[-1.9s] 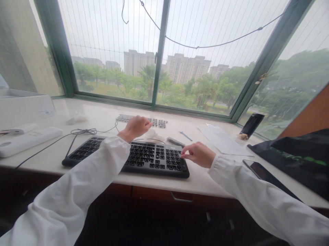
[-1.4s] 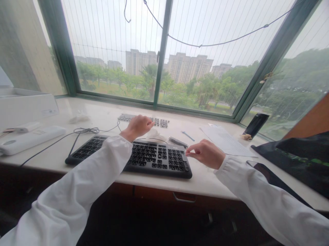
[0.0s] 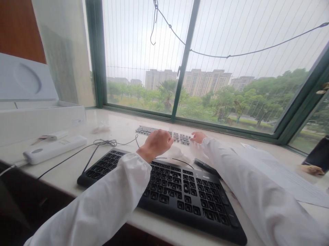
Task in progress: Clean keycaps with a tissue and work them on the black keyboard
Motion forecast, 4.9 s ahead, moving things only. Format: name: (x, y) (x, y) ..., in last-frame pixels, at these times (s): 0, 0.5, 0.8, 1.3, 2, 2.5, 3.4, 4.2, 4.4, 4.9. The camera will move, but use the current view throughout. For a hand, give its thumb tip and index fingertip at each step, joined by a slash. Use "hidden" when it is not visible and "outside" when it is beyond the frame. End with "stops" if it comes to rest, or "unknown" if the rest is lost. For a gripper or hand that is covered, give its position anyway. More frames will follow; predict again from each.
small black keycap: (192, 138) (189, 134) (178, 138) (183, 141) (182, 141) (183, 143) (183, 147) (183, 144) (185, 147) (182, 148)
crumpled white tissue: (176, 154) (176, 154) (176, 154) (176, 154) (180, 151) (187, 150) (189, 154) (186, 154) (185, 158) (185, 160)
left hand: (174, 138)/(167, 146) (175, 138)/(168, 145) (178, 139)/(178, 137) (181, 145)/(184, 142) (181, 144)/(182, 140) (182, 146)/(184, 143) (184, 149)/(184, 145) (185, 146)/(182, 142) (187, 151)/(185, 141) (182, 151)/(186, 141)
right hand: (191, 139)/(191, 135) (189, 133)/(189, 133) (179, 141)/(178, 139) (182, 147)/(180, 142) (178, 159)/(179, 154) (185, 143)/(185, 146) (187, 144)/(182, 139) (186, 141)/(182, 141) (183, 149)/(179, 145) (183, 146)/(177, 146)

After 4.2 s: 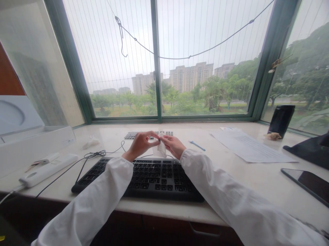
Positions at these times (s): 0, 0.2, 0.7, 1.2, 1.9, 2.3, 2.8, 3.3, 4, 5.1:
left hand: (160, 141)/(158, 139) (162, 145)/(161, 137) (160, 146)/(162, 137) (161, 149)/(162, 138) (160, 141)/(161, 138) (159, 139)/(160, 136) (159, 139)/(158, 130) (160, 143)/(162, 132) (160, 141)/(162, 130) (160, 140)/(162, 139)
right hand: (160, 137)/(159, 138) (158, 144)/(157, 141) (157, 142)/(156, 142) (157, 144)/(158, 142) (162, 141)/(163, 141) (165, 143)/(166, 139) (162, 141)/(158, 137) stops

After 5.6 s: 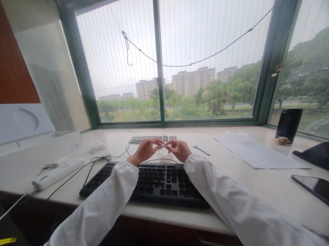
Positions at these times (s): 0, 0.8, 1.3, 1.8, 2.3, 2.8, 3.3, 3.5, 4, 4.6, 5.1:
small black keycap: (164, 145) (164, 147) (164, 146) (164, 147) (164, 146) (164, 144) (170, 140) (174, 141) (196, 156) (195, 170) (194, 170)
left hand: (163, 146)/(164, 145) (164, 148)/(164, 148) (164, 148)/(164, 148) (163, 148)/(164, 148) (164, 148)/(164, 148) (163, 148)/(163, 148) (162, 150)/(162, 152) stops
right hand: (165, 146)/(166, 146) (164, 147)/(165, 147) (164, 147)/(165, 147) (165, 147)/(165, 146) (164, 148)/(163, 144) (166, 147)/(164, 145) (171, 141)/(169, 138) (175, 142)/(173, 140) (197, 157)/(195, 156) (197, 174)/(193, 170) (196, 173)/(192, 170)

